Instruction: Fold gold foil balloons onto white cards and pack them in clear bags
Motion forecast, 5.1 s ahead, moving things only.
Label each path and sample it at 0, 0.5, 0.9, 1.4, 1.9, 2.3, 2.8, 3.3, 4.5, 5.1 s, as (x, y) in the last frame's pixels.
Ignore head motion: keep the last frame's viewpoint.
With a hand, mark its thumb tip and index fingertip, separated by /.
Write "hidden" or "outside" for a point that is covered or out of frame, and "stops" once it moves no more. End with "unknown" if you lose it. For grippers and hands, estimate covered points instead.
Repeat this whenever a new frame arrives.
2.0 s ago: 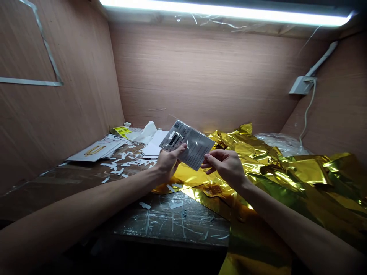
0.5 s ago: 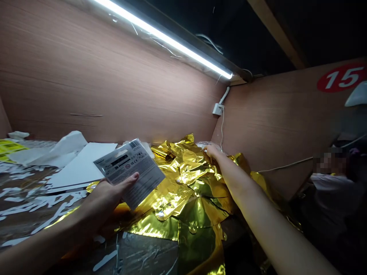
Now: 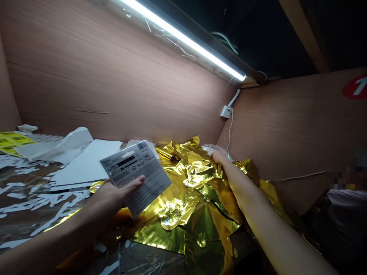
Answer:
white printed card in clear bag: (136, 176) (129, 172) (114, 160) (111, 162) (118, 163) (116, 164) (125, 166) (126, 171) (130, 156) (132, 168)
thin white straw: hidden hidden (189, 129) (151, 154) (157, 161) (163, 154) hidden hidden hidden hidden
left hand: (147, 180)/(142, 172) (134, 173)/(132, 170) (121, 163)/(123, 158) (116, 161)/(119, 159) (117, 162)/(120, 161) (123, 165)/(126, 169) (132, 171)/(137, 174) (132, 176)/(137, 178) (131, 169)/(135, 164) (137, 181)/(141, 181)

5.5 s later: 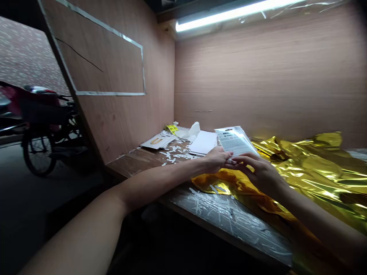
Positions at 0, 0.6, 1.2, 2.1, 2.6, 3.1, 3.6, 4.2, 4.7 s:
white printed card in clear bag: (236, 143) (239, 147) (230, 140) (239, 157) (243, 164) (236, 164) (243, 161) (244, 156) (168, 134)
left hand: (234, 154)/(239, 154) (235, 160)/(241, 160) (224, 147)/(228, 147) (229, 153)/(214, 156) (228, 171)/(227, 174) (215, 172)/(227, 171) (209, 161)/(231, 163) (222, 151)/(216, 143) (170, 130)/(166, 129)
right hand: (237, 164)/(232, 163) (234, 171)/(231, 173) (295, 140)/(297, 141) (248, 165)/(248, 168) (243, 175)/(243, 174) (241, 174)/(242, 173) (248, 174)/(239, 170) (243, 172)/(235, 169) (236, 172)/(228, 165)

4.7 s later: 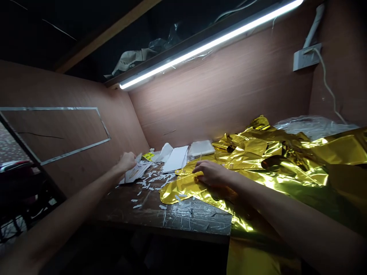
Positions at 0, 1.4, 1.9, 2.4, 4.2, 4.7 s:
white printed card in clear bag: (134, 168) (130, 174) stops
gold foil balloon: hidden (270, 189) (292, 195) (288, 196) (182, 166) (169, 173)
left hand: (140, 163)/(138, 163) (267, 227)/(260, 194) (248, 198)/(242, 189) unknown
right hand: (197, 178)/(192, 175) (226, 174)/(224, 168) unknown

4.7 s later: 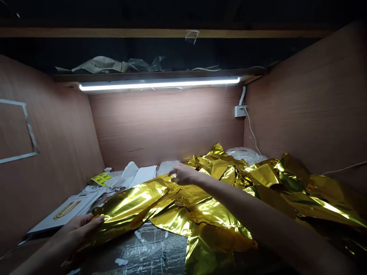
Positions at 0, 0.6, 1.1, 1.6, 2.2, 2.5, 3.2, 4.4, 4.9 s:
gold foil balloon: (135, 205) (140, 207) (161, 197) (167, 202) (166, 204) (163, 205) (161, 209) (162, 200) (165, 197)
right hand: (172, 180)/(167, 175) (174, 188)/(175, 179) (192, 173)/(192, 163) (186, 197)/(183, 197) (177, 212)/(175, 209) stops

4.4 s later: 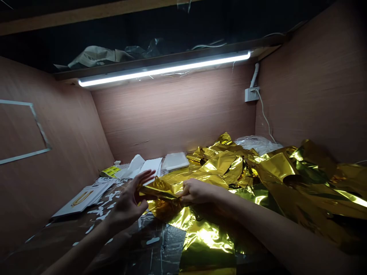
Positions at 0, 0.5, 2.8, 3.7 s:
gold foil balloon: (163, 191) (167, 188) (177, 187) (171, 193)
left hand: (151, 199)/(153, 176) (159, 192)/(161, 168) (163, 200)/(162, 197) (163, 205)/(163, 202)
right hand: (181, 202)/(178, 200) (180, 203)/(179, 200) (198, 177)/(204, 174) (191, 196)/(183, 199)

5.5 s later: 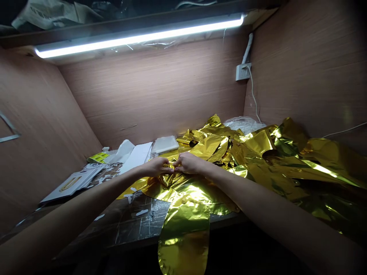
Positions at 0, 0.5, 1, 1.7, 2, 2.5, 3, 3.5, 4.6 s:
gold foil balloon: (171, 167) (171, 172) (169, 175) (171, 172) (167, 176) (165, 175) (167, 176) (169, 176) (165, 173)
left hand: (175, 172)/(169, 169) (165, 181)/(179, 176) (174, 196)/(175, 173) (175, 196)/(177, 175) (175, 193)/(176, 181) (173, 188)/(167, 173) (171, 184)/(167, 170) (168, 182)/(167, 171) (155, 171)/(158, 167)

